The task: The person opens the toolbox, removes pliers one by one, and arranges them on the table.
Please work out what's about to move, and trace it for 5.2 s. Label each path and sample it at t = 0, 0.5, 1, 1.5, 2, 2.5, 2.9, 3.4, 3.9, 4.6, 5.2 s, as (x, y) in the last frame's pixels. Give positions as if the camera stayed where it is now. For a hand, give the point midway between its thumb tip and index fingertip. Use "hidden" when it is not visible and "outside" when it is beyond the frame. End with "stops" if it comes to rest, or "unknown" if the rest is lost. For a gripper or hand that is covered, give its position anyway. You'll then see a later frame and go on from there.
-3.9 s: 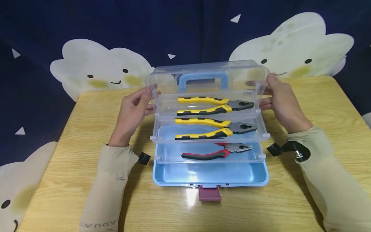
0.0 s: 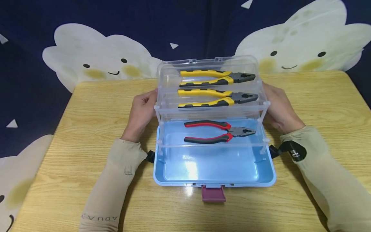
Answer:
left hand: (163, 92) (167, 96) (169, 99) (168, 100) (169, 100) (168, 100) (169, 100) (160, 95) (163, 101) (166, 109) (168, 111)
right hand: (252, 83) (250, 91) (250, 99) (253, 100) (252, 98) (252, 95) unknown

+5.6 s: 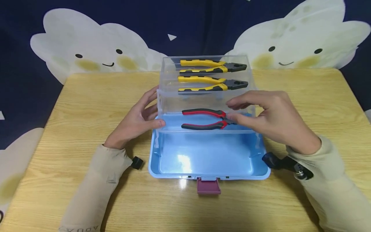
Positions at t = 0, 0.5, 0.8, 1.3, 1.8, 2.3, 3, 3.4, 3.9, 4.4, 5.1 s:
right hand: (231, 111) (212, 115) (212, 123) (216, 127) (218, 121) (218, 122) (217, 119) (216, 119) (219, 119) (219, 118) (224, 116)

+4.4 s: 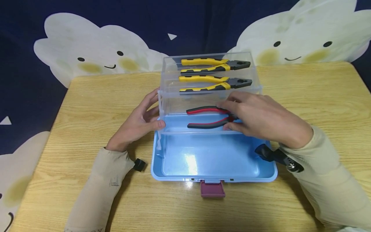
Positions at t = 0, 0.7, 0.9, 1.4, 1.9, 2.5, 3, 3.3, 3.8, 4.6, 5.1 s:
red and black pliers: (221, 116) (222, 114) (223, 113) (223, 109) (221, 104) (221, 100) (241, 100) (254, 100) (271, 91) (296, 74) (299, 73)
right hand: (222, 119) (227, 116) (227, 115) (230, 110) (226, 105) (227, 100) (247, 101) (259, 102) (275, 92) (299, 80) (301, 79)

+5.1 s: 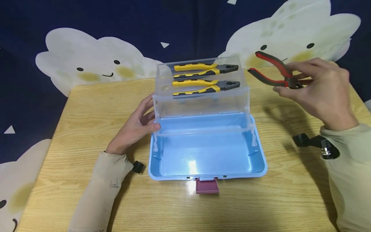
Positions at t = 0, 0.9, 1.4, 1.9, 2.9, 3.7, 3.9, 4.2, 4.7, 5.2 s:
red and black pliers: (282, 73) (276, 83) (274, 89) (273, 91) (272, 93) (263, 95) stops
right hand: (285, 80) (280, 88) (276, 94) (275, 94) (279, 95) (278, 88) (275, 85) (267, 78) (247, 67) (225, 63)

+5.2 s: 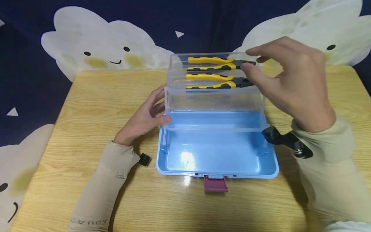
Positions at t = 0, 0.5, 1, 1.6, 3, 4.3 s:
right hand: (249, 59) (227, 76) (223, 82) (230, 77) (226, 77) unknown

